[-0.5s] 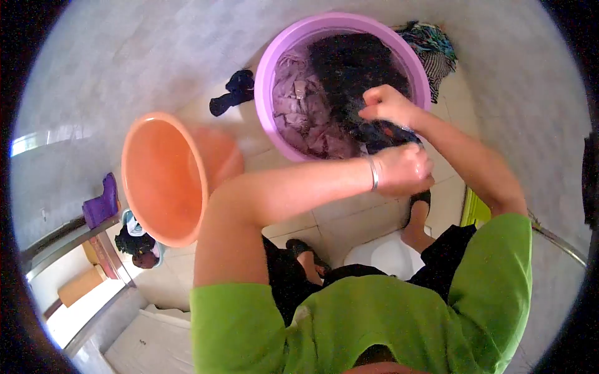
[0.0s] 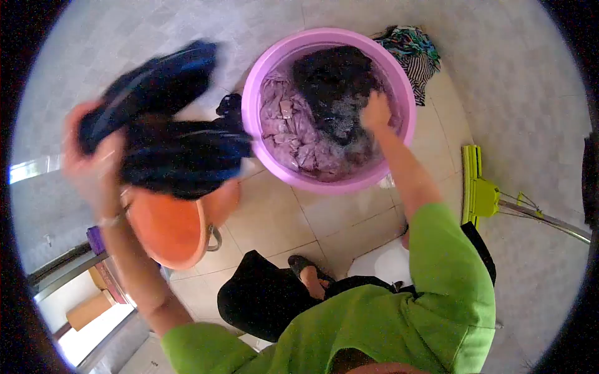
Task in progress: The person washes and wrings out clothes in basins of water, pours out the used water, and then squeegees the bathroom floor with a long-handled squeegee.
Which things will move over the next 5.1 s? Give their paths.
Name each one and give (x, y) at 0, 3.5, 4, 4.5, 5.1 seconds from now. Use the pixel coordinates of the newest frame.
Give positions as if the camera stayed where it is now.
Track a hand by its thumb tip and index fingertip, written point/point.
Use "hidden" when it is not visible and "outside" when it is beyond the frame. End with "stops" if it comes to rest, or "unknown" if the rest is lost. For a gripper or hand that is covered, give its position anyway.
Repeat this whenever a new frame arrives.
dark navy garment: (159, 131) (184, 205) stops
black garment: (335, 86) (285, 97) (372, 112) (409, 128) (390, 102)
left hand: (116, 130)/(100, 107) (285, 93)/(305, 101) (343, 114)/(369, 98) (344, 145)/(370, 138) (393, 94)/(371, 77)
right hand: (367, 104)/(373, 96) (222, 49)/(218, 31) (417, 67)/(401, 72) (481, 105)/(466, 89) (428, 86)/(412, 73)

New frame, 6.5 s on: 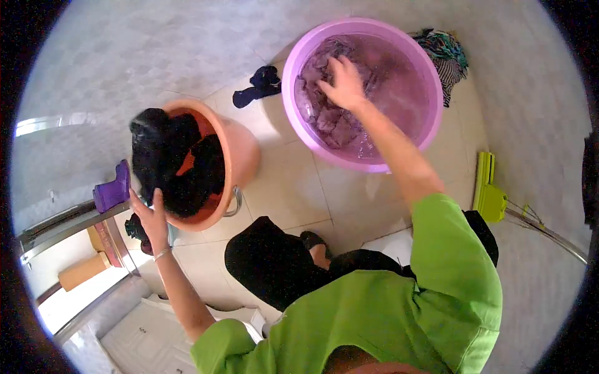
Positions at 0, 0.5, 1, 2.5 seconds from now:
black garment: (173, 161) (199, 165) stops
mauve garment: (332, 93) (356, 92) (358, 94) (387, 76)
left hand: (150, 190)/(129, 188) (343, 106)/(339, 81) (374, 126)/(373, 109) (357, 55)/(342, 49)
right hand: (319, 87)/(323, 62) (404, 105)/(404, 98) (375, 98)/(371, 90) (413, 43)/(405, 33)

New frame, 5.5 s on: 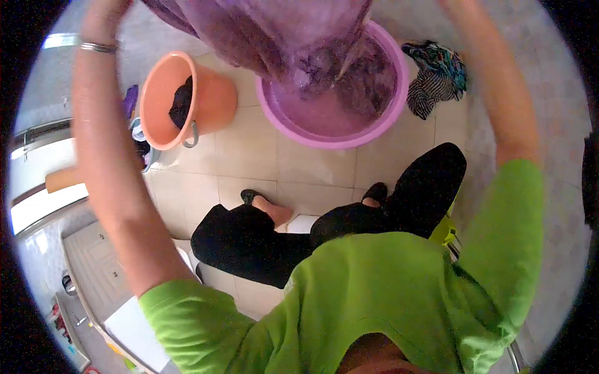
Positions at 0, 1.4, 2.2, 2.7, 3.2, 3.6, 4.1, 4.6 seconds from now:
mauve garment: (281, 37) hidden hidden (314, 131) (322, 54) (336, 74) (331, 102) (357, 82)

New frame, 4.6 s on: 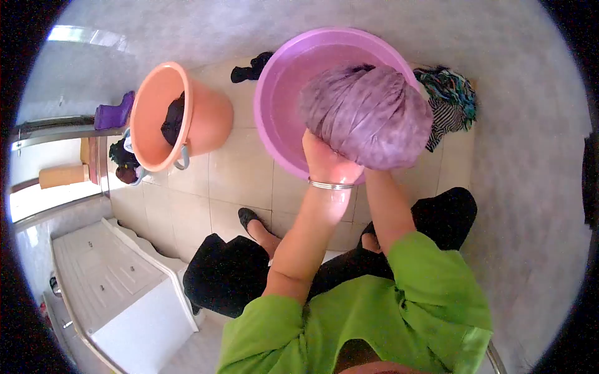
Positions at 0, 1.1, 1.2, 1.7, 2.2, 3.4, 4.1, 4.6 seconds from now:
mauve garment: (367, 114) (380, 130) (380, 130) (387, 127) (336, 87) (133, 100) stops
orange bucket: (178, 116) (178, 116) (178, 116) (178, 116) (178, 116) (169, 123) (146, 125) (139, 103)
light blue basin: (131, 164) (131, 164) (131, 164) (131, 164) (131, 164) (131, 164) (136, 160) (184, 172)
left hand: (317, 109)/(343, 91) (404, 180)/(406, 172) (410, 181)/(412, 172) (410, 168)/(414, 161) (277, 97)/(284, 83) (124, 149)/(122, 150) (148, 168)/(148, 166) (199, 204)/(197, 198)
right hand: (370, 92)/(353, 85) (344, 103)/(348, 108) (343, 107)/(352, 110) (353, 109)/(362, 109) (355, 23)/(347, 33) (187, 130)/(199, 133) (129, 114)/(137, 115) (184, 155)/(193, 135)

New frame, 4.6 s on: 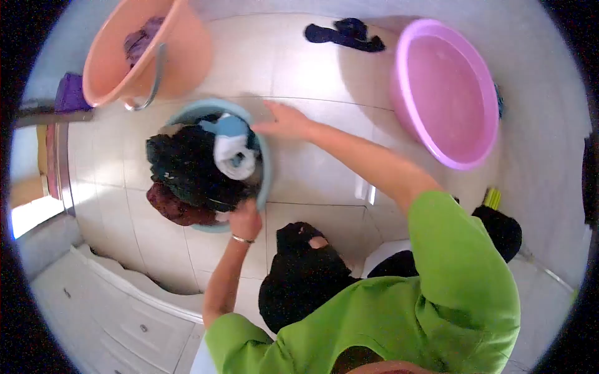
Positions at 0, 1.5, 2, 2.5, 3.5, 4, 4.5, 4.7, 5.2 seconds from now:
light blue basin: (217, 165) (336, 101) stops
dark green-black garment: (192, 166) (427, 92) (448, 130) (448, 130) (448, 130) (448, 130) hidden hidden hidden
bunch of yellow, white and maroon clothes: (178, 206) (308, 73) (320, 12) (395, 27) (493, 76) (493, 76) (493, 76) (493, 76) hidden
long navy garment: hidden (407, 81) (407, 81) (404, 84) (401, 87) (450, 80) (464, 114) (449, 107) (436, 111)
blue and white garment: (232, 150) (232, 150) (232, 150) (232, 150) (232, 150) (232, 150) (232, 150) (232, 150) (287, 139)
left hand: (252, 212)/(251, 204) (300, 94)/(303, 70) (360, 14)/outside unknown
right hand: (254, 130)/(260, 99) (450, 99)/(452, 91) (469, 93)/(468, 85) unknown

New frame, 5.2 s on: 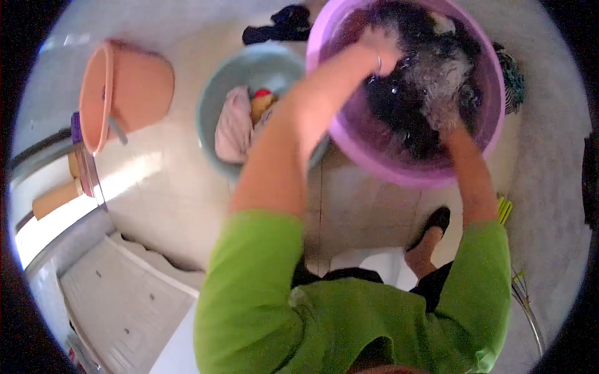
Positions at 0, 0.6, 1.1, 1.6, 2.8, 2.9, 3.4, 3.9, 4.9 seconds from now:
long navy garment: (412, 103) (466, 117) stops
pale pink garment: (233, 124) (229, 118) (186, 135) (420, 55) hidden hidden (384, 92) hidden hidden
blue and white garment: (280, 146) (268, 149) (424, 95) (423, 105) (399, 131) (399, 131) (399, 131) hidden hidden
grey garment: (269, 129) (269, 129) (269, 129) (269, 129) (279, 134) (305, 127) (464, 129) (442, 150) (445, 149)
bunch of mustard, red and white clothes: (262, 103) (262, 103) (262, 103) (262, 103) (276, 128) (279, 124) (194, 77) (417, 76) (418, 120)
left hand: (384, 60)/(399, 46) (249, 137)/(247, 105) (201, 86)/(199, 25) (396, 93)/(401, 61) (262, 129)/(269, 101) (261, 125)/(260, 100) (176, 78)/(164, 44) (394, 94)/(414, 61) (393, 144)/(392, 109)
right hand: (424, 77)/(432, 59) (299, 145)/(272, 124) (478, 99)/(473, 37) (410, 104)/(424, 71) (300, 130)/(295, 122) (366, 110)/(363, 89) (535, 94)/(534, 87) (420, 110)/(439, 80) (397, 87)/(389, 61)

